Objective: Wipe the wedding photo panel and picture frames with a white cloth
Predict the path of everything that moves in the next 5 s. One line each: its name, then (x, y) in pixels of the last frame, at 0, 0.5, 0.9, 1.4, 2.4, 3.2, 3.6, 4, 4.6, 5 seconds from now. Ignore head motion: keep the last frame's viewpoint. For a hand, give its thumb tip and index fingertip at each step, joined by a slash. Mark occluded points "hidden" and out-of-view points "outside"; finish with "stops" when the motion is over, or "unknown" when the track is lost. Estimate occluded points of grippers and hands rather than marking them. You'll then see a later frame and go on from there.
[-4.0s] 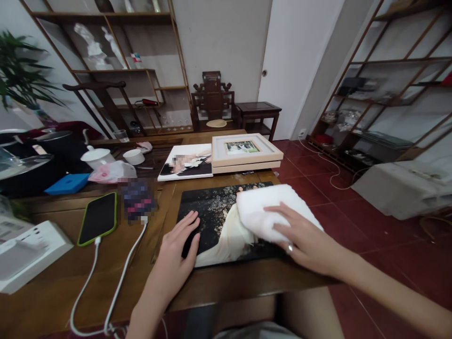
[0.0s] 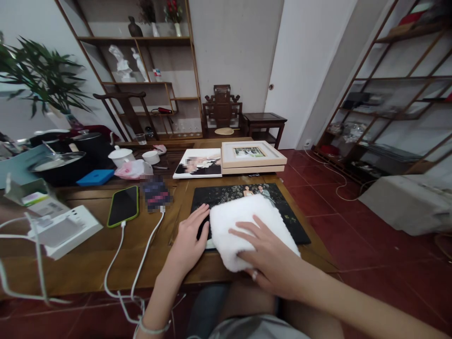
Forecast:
folded white cloth: (251, 231) (261, 196) (239, 236) (232, 189) (280, 248) (290, 244) (266, 185) (286, 252) (263, 198) (257, 211)
left hand: (209, 223)/(214, 212) (209, 223)/(212, 210) (202, 221)/(205, 202) (210, 223)/(215, 213) stops
right hand: (248, 264)/(234, 259) (244, 212)/(240, 209) (233, 281)/(223, 274) (216, 202)/(214, 200) (293, 285)/(278, 285) (300, 277)/(293, 281) (261, 199)/(256, 198) (295, 288)/(283, 289) (256, 218)/(250, 218) (253, 233)/(245, 232)

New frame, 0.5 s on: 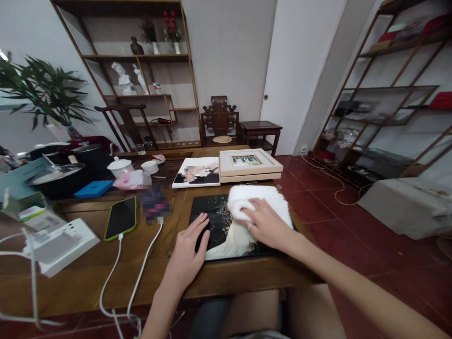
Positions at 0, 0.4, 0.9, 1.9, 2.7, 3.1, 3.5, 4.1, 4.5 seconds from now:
folded white cloth: (258, 204) (238, 246) (230, 197) (280, 257) (289, 253) (264, 193) (285, 261) (261, 206) (255, 219)
left hand: (208, 233)/(211, 219) (201, 231)/(204, 212) (209, 233)/(214, 222) stops
right hand: (243, 221)/(239, 218) (233, 294)/(222, 287) (214, 211)/(212, 209) (293, 296)/(278, 297) (300, 288)/(294, 292) (259, 207)/(254, 206) (296, 299)/(283, 300) (255, 226)/(249, 227) (252, 243)/(244, 241)

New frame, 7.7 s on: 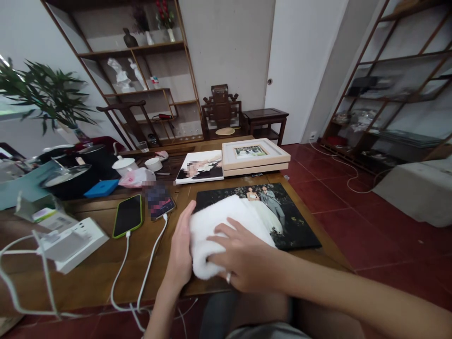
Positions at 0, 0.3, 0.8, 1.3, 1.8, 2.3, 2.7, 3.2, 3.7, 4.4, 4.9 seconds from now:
folded white cloth: (227, 233) (277, 226) (221, 193) (248, 189) (281, 224) (271, 185) (282, 211) (272, 188) (285, 228) (264, 185) (255, 205)
left hand: (188, 224)/(194, 204) (213, 230)/(215, 212) (213, 231)/(220, 222) stops
right hand: (219, 271)/(214, 265) (274, 256)/(263, 252) (205, 209)/(205, 210) (238, 201)/(235, 201) (277, 257)/(266, 255) (265, 200)/(260, 200) (285, 239)/(277, 239) (270, 203)/(263, 201) (285, 251)/(274, 250) (253, 200)/(249, 197) (250, 224)/(244, 224)

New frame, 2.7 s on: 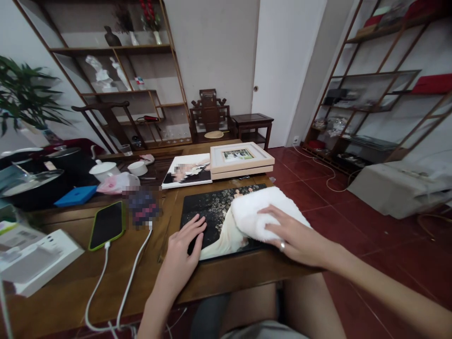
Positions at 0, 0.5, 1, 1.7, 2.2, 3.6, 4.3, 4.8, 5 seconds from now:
folded white cloth: (267, 213) (258, 191) (270, 228) (250, 188) (242, 208) (244, 243) (222, 191) (239, 194) (264, 190)
right hand: (270, 239)/(263, 240) (256, 206)/(250, 204) (270, 251)/(260, 251) (240, 203)/(237, 200) (237, 227)/(232, 227) (241, 281)/(232, 277) (206, 203)/(207, 203) (229, 208)/(226, 206) (254, 202)/(251, 202)

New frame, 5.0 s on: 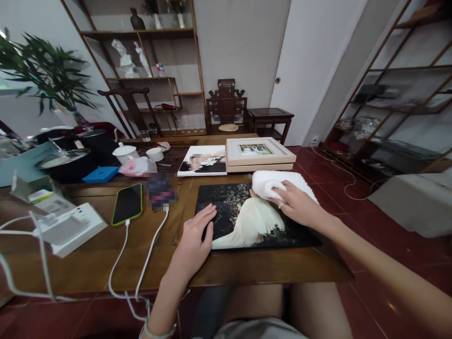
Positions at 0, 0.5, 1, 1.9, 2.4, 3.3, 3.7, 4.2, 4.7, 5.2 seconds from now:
folded white cloth: (283, 187) (227, 211) (278, 205) (277, 191) (293, 237) (272, 240) (270, 183) (267, 242) (246, 184) (279, 196)
left hand: (213, 223)/(220, 213) (189, 216)/(194, 194) (214, 225)/(218, 207) (215, 225)/(219, 210) (215, 225)/(218, 210) (211, 221)/(213, 207) stops
right hand: (271, 199)/(267, 198) (218, 238)/(211, 234) (276, 225)/(266, 223) (273, 208)/(267, 207) (299, 271)/(287, 269) (279, 276)/(265, 273) (264, 196)/(261, 198) (269, 284)/(259, 276) (231, 201)/(230, 200) (275, 217)/(269, 216)

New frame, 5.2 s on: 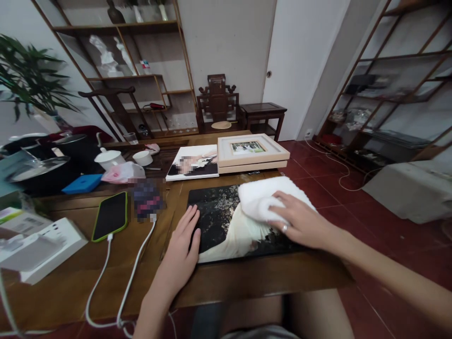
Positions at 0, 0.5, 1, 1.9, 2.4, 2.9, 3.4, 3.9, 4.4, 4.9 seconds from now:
folded white cloth: (274, 199) (276, 210) (264, 183) (283, 192) (273, 211) (271, 218) (247, 186) (251, 250) (269, 194) (267, 205)
right hand: (270, 221)/(264, 220) (276, 239)/(269, 236) (256, 198)/(254, 198) (276, 209)/(271, 208) (273, 236)/(267, 234) (261, 243)/(253, 237) (232, 201)/(231, 199) (248, 299)/(239, 287) (259, 212)/(255, 208) (264, 229)/(258, 225)

